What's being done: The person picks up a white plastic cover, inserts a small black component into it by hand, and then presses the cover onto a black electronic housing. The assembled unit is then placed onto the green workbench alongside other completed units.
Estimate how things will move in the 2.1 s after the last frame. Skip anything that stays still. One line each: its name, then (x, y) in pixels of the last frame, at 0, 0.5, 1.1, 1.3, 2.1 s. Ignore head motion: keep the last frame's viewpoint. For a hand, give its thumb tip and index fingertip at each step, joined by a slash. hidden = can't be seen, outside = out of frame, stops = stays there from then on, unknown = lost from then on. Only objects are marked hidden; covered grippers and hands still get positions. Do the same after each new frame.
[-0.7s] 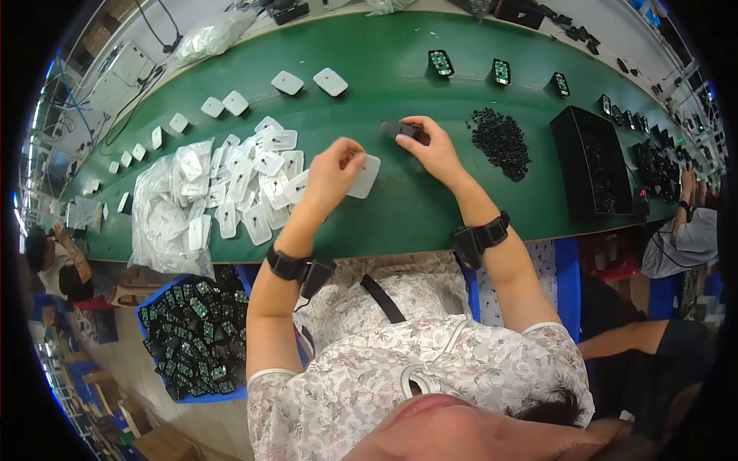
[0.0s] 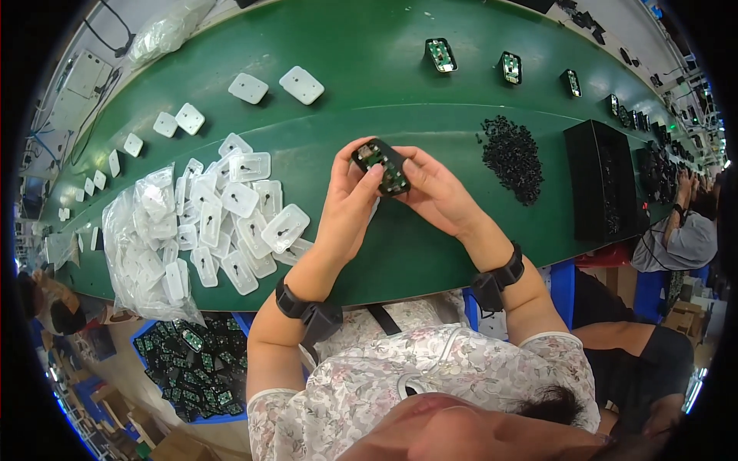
black electronic housing: (382, 166) (387, 171) (411, 146) (404, 147) hidden
white plastic cover: (250, 167) (250, 167) (250, 167) (249, 167) (300, 137)
left hand: (377, 168)/(373, 141) (382, 177)/(378, 141) (251, 164)/(240, 142) (248, 176)/(242, 146) (304, 133)/(285, 113)
right hand: (411, 157)/(385, 151) (406, 183)/(398, 151) (417, 157)/(416, 132) (411, 158)/(412, 133) unknown

